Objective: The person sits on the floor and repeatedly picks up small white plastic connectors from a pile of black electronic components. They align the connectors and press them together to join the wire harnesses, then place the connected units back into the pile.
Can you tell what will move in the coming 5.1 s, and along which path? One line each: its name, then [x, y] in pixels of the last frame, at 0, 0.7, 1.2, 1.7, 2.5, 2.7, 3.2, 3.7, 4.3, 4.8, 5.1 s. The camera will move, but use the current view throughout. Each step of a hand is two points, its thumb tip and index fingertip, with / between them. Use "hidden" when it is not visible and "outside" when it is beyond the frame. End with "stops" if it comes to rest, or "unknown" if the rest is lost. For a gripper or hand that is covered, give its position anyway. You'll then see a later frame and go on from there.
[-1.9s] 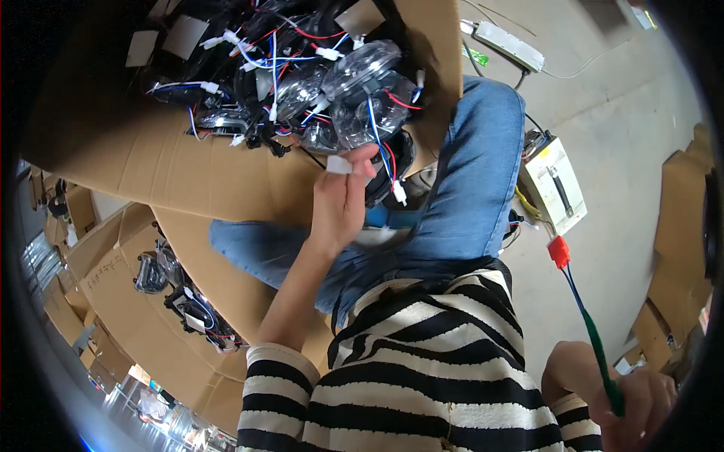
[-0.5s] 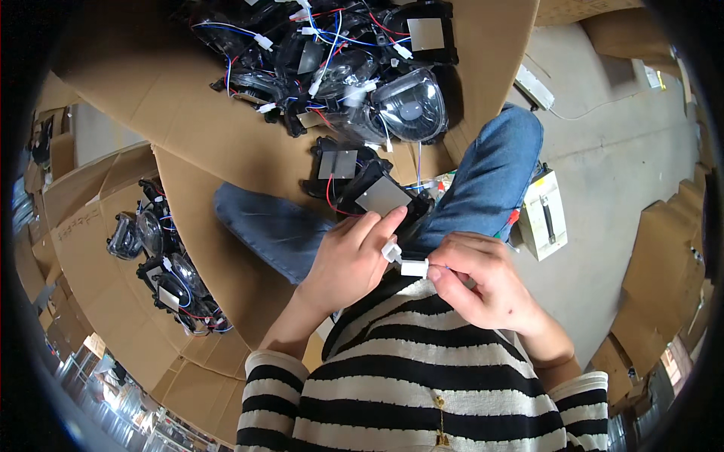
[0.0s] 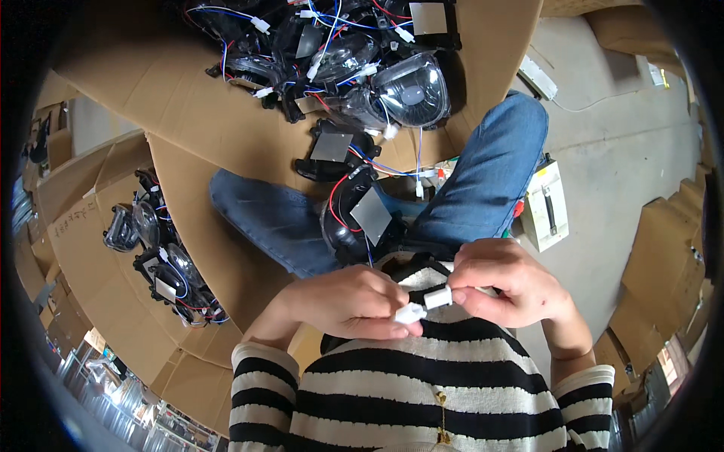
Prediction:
test cable with white plug: [438, 297] [434, 324] [386, 212] [475, 236] [481, 302] [460, 312] [464, 314] [463, 314] [486, 291] [457, 298] [454, 292]
black lamp with wires: [360, 215] [370, 212] [371, 220] [398, 191] [369, 212] [363, 217] [370, 217] [360, 218] [134, 265] hidden hidden
left hand: [402, 336]/[409, 331] [412, 353]/[387, 336] [433, 362]/[428, 350] [426, 253]/[436, 214] [402, 295]/[413, 296] [402, 304]/[407, 306] [402, 316]/[402, 319] [426, 323]/[427, 327] [93, 389]/[89, 376] [392, 186]/[400, 166] [377, 170]/[374, 168]
right hand: [461, 296]/[458, 296] [454, 319]/[458, 317] [400, 220]/[393, 230] [408, 287]/[406, 280] [490, 300]/[487, 298] [477, 311]/[479, 308] [482, 320]/[492, 313] [477, 316]/[481, 307] [487, 295]/[485, 291] [476, 299]/[475, 295] [472, 295]/[471, 289]

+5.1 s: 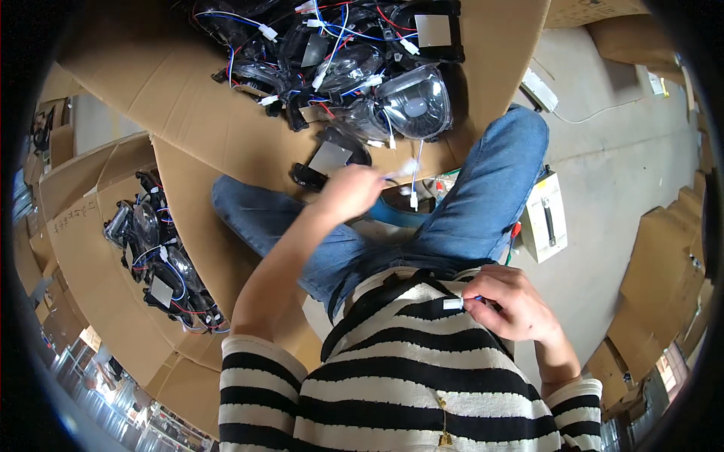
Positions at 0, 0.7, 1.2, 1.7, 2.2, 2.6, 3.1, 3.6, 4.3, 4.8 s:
test cable with white plug: [454, 303] [417, 293] [432, 307] [426, 323] [422, 300] [494, 301] [472, 299] [468, 285] [510, 249] [490, 260]
black lamp with wires: [330, 160] [349, 194] [358, 231] [372, 236] [377, 235] [360, 212] [371, 201] [365, 200] [156, 268] hidden
left hand: [380, 181]/[377, 179] [386, 247]/[398, 201] [392, 346]/[423, 334] [401, 358]/[374, 341] [402, 333]/[410, 326] [388, 294]/[402, 283] [393, 269]/[402, 260] [383, 268]/[391, 253] [86, 346]/[81, 341] [398, 212]/[402, 203]
right hand: [472, 305]/[470, 300] [437, 297]/[440, 292] [453, 297]/[447, 291] [449, 322]/[454, 312] [440, 298]/[441, 292] [508, 297]/[508, 296] [487, 299]/[484, 298] [482, 289]/[482, 289] [523, 253]/[520, 256] [506, 263]/[503, 262]

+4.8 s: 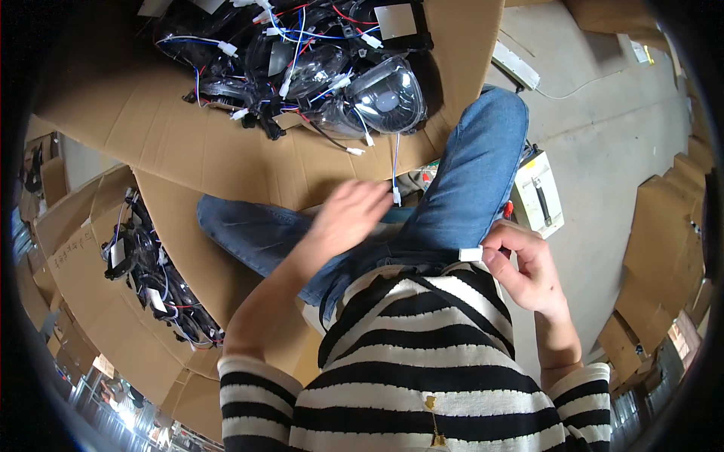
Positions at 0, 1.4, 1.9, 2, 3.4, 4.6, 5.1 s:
test cable with white plug: [471, 254] [434, 234] [480, 228] [481, 229] [402, 243] [457, 246] [430, 258]
black lamp with wires: [388, 96] [363, 166] [384, 186] [384, 187] [322, 185] [288, 231] hidden
left hand: [379, 211]/[382, 201] [385, 225]/[403, 207] [430, 261]/[441, 241] [420, 263]/[427, 240] [345, 248]/[337, 195] [130, 319]/[117, 298] [220, 192]/[206, 171]
right hand: [487, 256]/[485, 256] [454, 241]/[458, 239] [429, 276]/[426, 264] [429, 278]/[427, 270] [420, 240]/[419, 236] [472, 254]/[471, 249] [449, 262]/[447, 259]

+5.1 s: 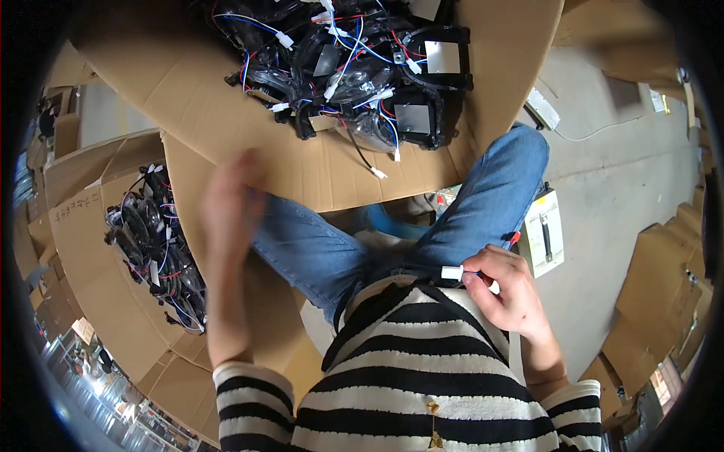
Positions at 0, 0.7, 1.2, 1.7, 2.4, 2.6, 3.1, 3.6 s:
test cable with white plug: [452, 272] [448, 251] [430, 271] [445, 286] [505, 273] [505, 322] [453, 299] [456, 289]
black lamp with wires: [371, 129] [353, 124] [329, 166] [397, 213] [383, 208] [384, 209] [379, 210] [372, 208]
left hand: [251, 179]/[242, 155] [313, 132]/[317, 128] [347, 196]/[363, 177] [410, 289]/[433, 266] [404, 274]/[424, 234] [398, 273]/[427, 245] [392, 275]/[421, 242] [389, 268]/[416, 234]
right hand: [469, 278]/[468, 274] [463, 257]/[463, 252] [448, 274]/[445, 266] [460, 290]/[456, 284] [517, 280]/[515, 278] [516, 322]/[514, 312] [472, 303]/[472, 302] [481, 291]/[480, 289]

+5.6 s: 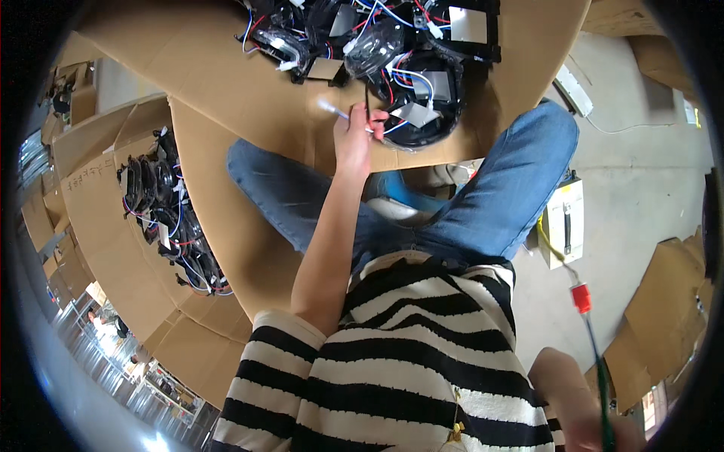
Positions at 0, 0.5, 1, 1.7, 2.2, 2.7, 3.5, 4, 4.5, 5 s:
test cable with white plug: hidden [588, 332] [460, 296] [450, 313] [518, 299] [491, 305] [540, 258] [493, 258] [500, 248] [484, 249]
black lamp with wires: [419, 119] [348, 164] [404, 199] [421, 209] [404, 195] [412, 191] [363, 194] [147, 206] hidden hidden
black lamp with wires: [376, 51] [376, 51] [376, 51] [376, 51] [376, 51] [376, 51] [376, 51] [376, 51] [376, 51] [419, 124]
left hand: [360, 102]/[372, 105] [380, 183]/[392, 153] [423, 270]/[442, 244] [424, 325]/[416, 319] [412, 264]/[423, 259] [406, 259]/[406, 268] [181, 256]/[186, 227] [286, 161]/[276, 144] [416, 131]/[410, 117] [390, 144]/[408, 127]

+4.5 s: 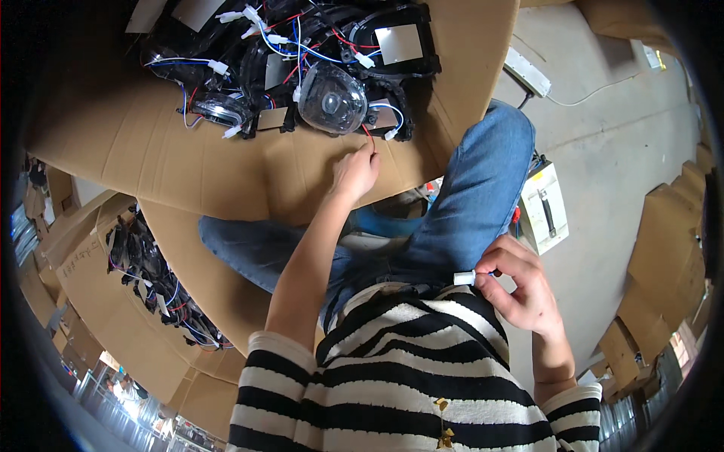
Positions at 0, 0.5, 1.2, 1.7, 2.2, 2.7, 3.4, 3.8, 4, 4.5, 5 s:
test cable with white plug: [464, 278] [446, 284] [444, 287] [441, 299] [445, 313] [422, 295] [455, 321] [451, 312] [446, 320] [471, 300] [574, 287]
black lamp with wires: [333, 99] [364, 175] [380, 158] [335, 191] [384, 243] [371, 245] [350, 234] [375, 236] [360, 232] [359, 239] [427, 204]
left hand: [375, 161]/[367, 147] [339, 203]/[354, 179] [384, 136]/[382, 130] [369, 231]/[378, 232] [390, 303]/[410, 294] [392, 285]/[410, 279] [387, 306]/[400, 293] [384, 310]/[400, 298] [381, 310]/[396, 301] [425, 311]/[436, 298] [547, 283]/[547, 279]
right hand: [482, 279]/[483, 275] [465, 283]/[468, 278] [464, 286]/[466, 281] [460, 297]/[461, 294] [459, 316]/[461, 310] [448, 297]/[455, 293] [474, 322]/[478, 318] [471, 312]/[476, 310] [470, 319]/[474, 316] [493, 299]/[497, 295] [584, 289]/[575, 291]

